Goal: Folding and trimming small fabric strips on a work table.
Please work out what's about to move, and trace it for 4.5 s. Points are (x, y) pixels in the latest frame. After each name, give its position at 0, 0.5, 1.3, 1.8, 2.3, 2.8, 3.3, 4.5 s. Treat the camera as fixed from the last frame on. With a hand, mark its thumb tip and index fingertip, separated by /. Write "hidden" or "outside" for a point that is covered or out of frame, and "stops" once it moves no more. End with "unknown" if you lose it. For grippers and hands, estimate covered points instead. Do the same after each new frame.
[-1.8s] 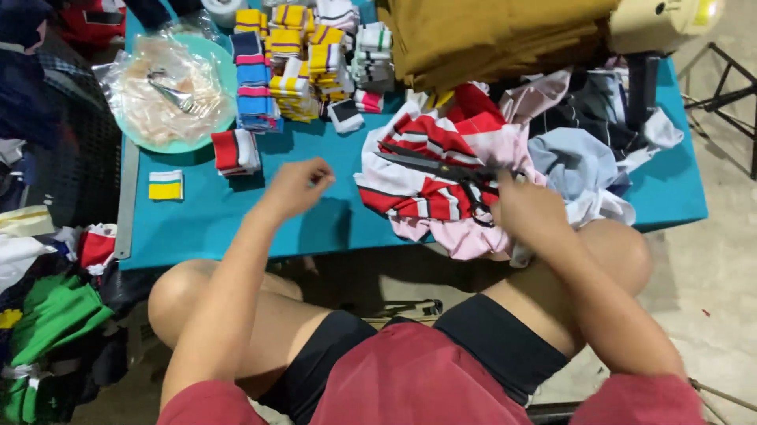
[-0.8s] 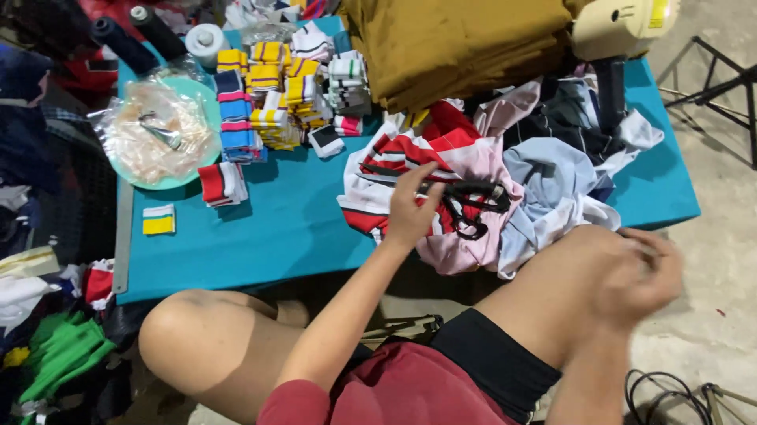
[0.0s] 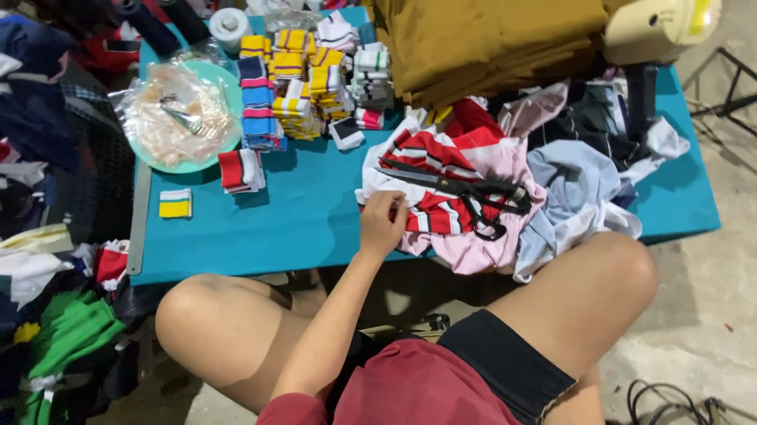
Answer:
large black scissors: (457, 185) (457, 185) (486, 161) (530, 142) (529, 175) stops
red and white striped fabric: (426, 185) (426, 185) (427, 185) (421, 189) (398, 203) (410, 195) (403, 214) (412, 219)
left hand: (405, 205)/(402, 197) (410, 194)/(409, 193) (404, 201)/(394, 207) (349, 214)/(346, 205) (373, 214)/(375, 239) (303, 180)/(333, 205) (391, 216)/(379, 215) (385, 245)/(380, 235)
right hand: (685, 275)/(661, 264) (548, 269)/(501, 191) (489, 178)/(479, 152) (537, 157)/(523, 134) (420, 222)/(421, 167) (464, 157)/(466, 167) (436, 177)/(432, 204) (445, 169)/(462, 149)

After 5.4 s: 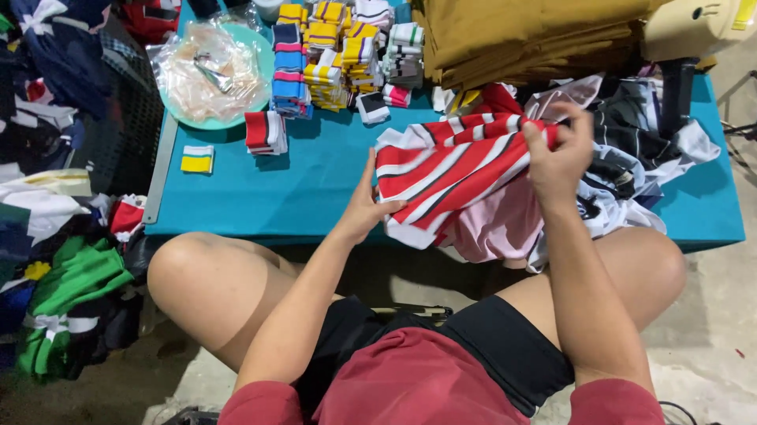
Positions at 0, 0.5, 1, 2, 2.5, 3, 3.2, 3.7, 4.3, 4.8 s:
red and white striped fabric: (450, 171) (441, 179) (440, 184) (436, 188) (453, 156) (458, 159) (473, 152) (464, 161) (461, 159) (459, 156)
left hand: (405, 202)/(374, 151) (401, 215)/(409, 190) (385, 207)/(385, 191) (447, 135)/(426, 118) (442, 117)/(441, 86) (397, 185)/(397, 182) (414, 199)/(421, 181) (449, 155)/(458, 146) (451, 116)/(447, 103) (460, 109)/(463, 94)
right hand: (523, 129)/(550, 106) (486, 187)/(487, 160) (481, 287)/(479, 260) (478, 180)/(493, 158) (501, 151)/(544, 99) (490, 173)/(487, 162) (520, 154)/(520, 136) (472, 191)/(475, 162) (484, 170)/(495, 144) (470, 202)/(471, 193)

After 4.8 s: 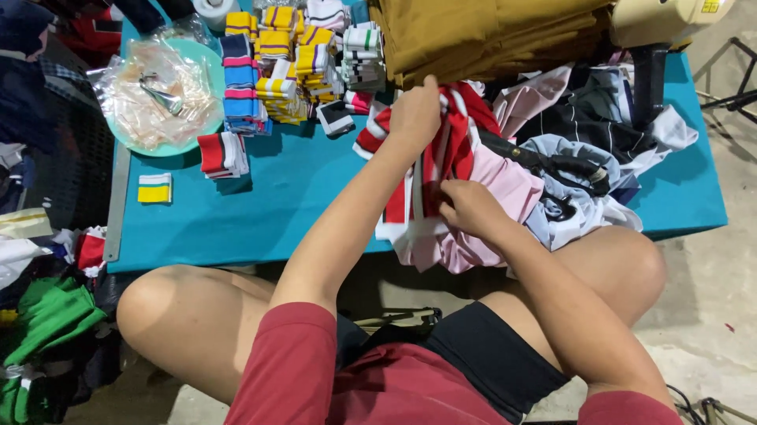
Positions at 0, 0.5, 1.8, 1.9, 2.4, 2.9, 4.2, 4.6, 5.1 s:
red and white striped fabric: (431, 159) (433, 162) (430, 155) (430, 149) (425, 154) (423, 154) (430, 142) (431, 141) (437, 142)
left hand: (428, 110)/(429, 95) (431, 137)/(436, 109) (408, 110)/(408, 96) (391, 109)/(393, 94) (360, 111)/(364, 103) (376, 118)/(369, 111) (391, 176)/(377, 164) (382, 172)/(380, 176) (379, 181)/(382, 158)
right hand: (445, 206)/(445, 197) (441, 207)/(433, 187) (440, 198)/(435, 199) (440, 197)/(435, 196) (438, 198)/(435, 201) (439, 198)/(434, 199) (445, 200)/(445, 187) (445, 202)/(448, 189) (463, 198)/(458, 178)

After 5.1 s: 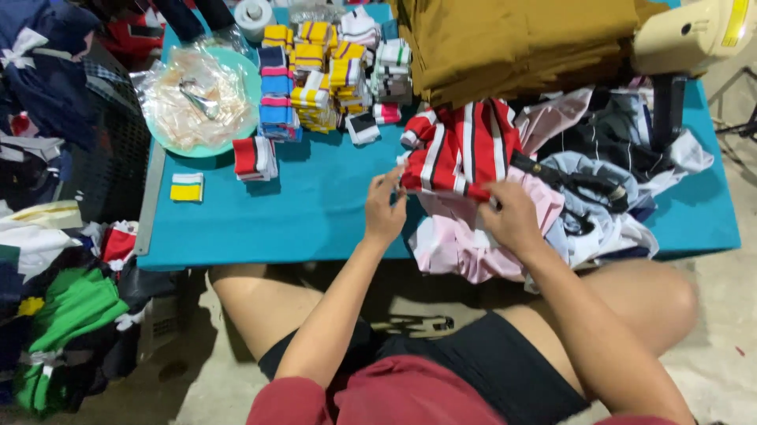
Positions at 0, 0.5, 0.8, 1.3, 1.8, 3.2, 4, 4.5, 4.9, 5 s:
large black scissors: (551, 176) (551, 176) (548, 169) (564, 158) (619, 138) (405, 210) (430, 217) (510, 155) (507, 147) (509, 143)
red and white striped fabric: (459, 151) (457, 167) (453, 167) (452, 164) (454, 163) (457, 166) (457, 166) (454, 160) (455, 155) (455, 154)
left hand: (400, 187)/(405, 164) (401, 219)/(413, 193) (389, 206)/(410, 200) (405, 212)/(413, 206) (409, 218)/(412, 209) (427, 242)/(417, 247) (418, 241)/(422, 218) (397, 183)/(388, 185) (407, 181)/(402, 140) (409, 182)/(393, 139)
right hand: (482, 207)/(478, 186) (516, 184)/(514, 166) (525, 177)/(530, 151) (554, 174)/(556, 154) (599, 147)/(617, 141) (463, 267)/(447, 237) (420, 289)/(419, 253) (469, 204)/(488, 197) (494, 199)/(505, 191) (496, 200)/(507, 191)

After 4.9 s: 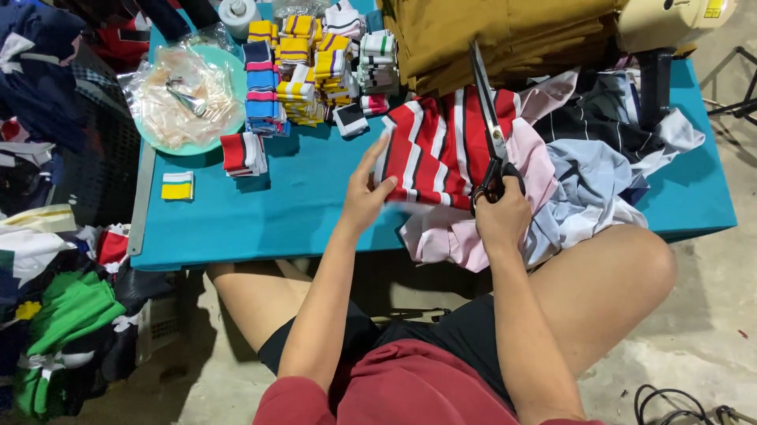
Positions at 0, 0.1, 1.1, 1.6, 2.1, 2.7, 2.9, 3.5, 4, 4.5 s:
large black scissors: (494, 142) (496, 138) (484, 148) (485, 143) (470, 170) (464, 165) (457, 163) (486, 146) (407, 188) (453, 188)
left hand: (396, 178)/(389, 137) (398, 180)/(380, 137) (408, 206)/(409, 200) (399, 153)/(395, 142) (391, 177)/(372, 176) (393, 183)/(386, 183) (420, 188)/(380, 151) (435, 193)/(439, 188) (421, 175)/(428, 181) (415, 176)/(413, 161)
right hand: (484, 194)/(496, 186) (487, 195)/(497, 185) (457, 190)/(468, 194) (455, 190)/(465, 194) (452, 213)/(464, 214) (461, 216)/(475, 205) (458, 212)/(470, 200) (474, 194)/(496, 187) (436, 247)/(446, 222) (436, 234)/(458, 201)

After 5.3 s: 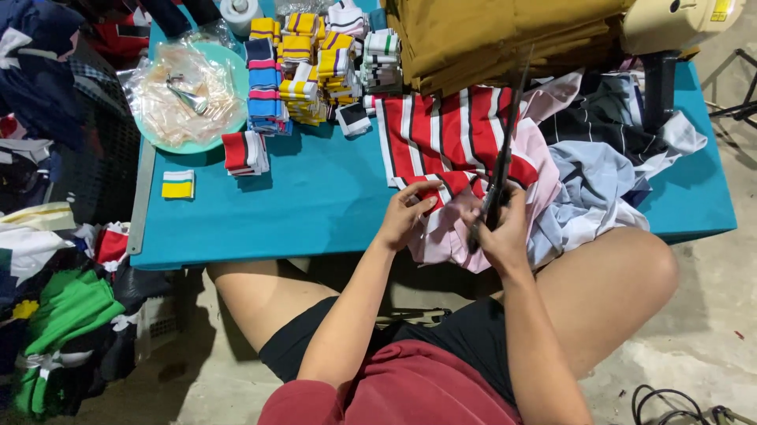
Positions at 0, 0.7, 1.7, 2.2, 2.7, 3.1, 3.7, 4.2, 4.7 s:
large black scissors: (503, 159) (454, 286) (433, 262) (432, 263) (433, 263) (435, 259) (433, 258) stops
left hand: (440, 200)/(440, 181) (416, 177)/(417, 152) (418, 218)/(420, 165) (421, 220)/(422, 166) (421, 206)/(422, 165) (422, 223)/(422, 159) (424, 218)/(421, 162) (420, 204)/(419, 164) (421, 225)/(417, 162)
right hand: (468, 217)/(496, 191) (479, 320)/(444, 290) (434, 318)/(423, 275) (421, 310)/(422, 280) (423, 310)/(424, 280) (424, 305)/(424, 276) stops

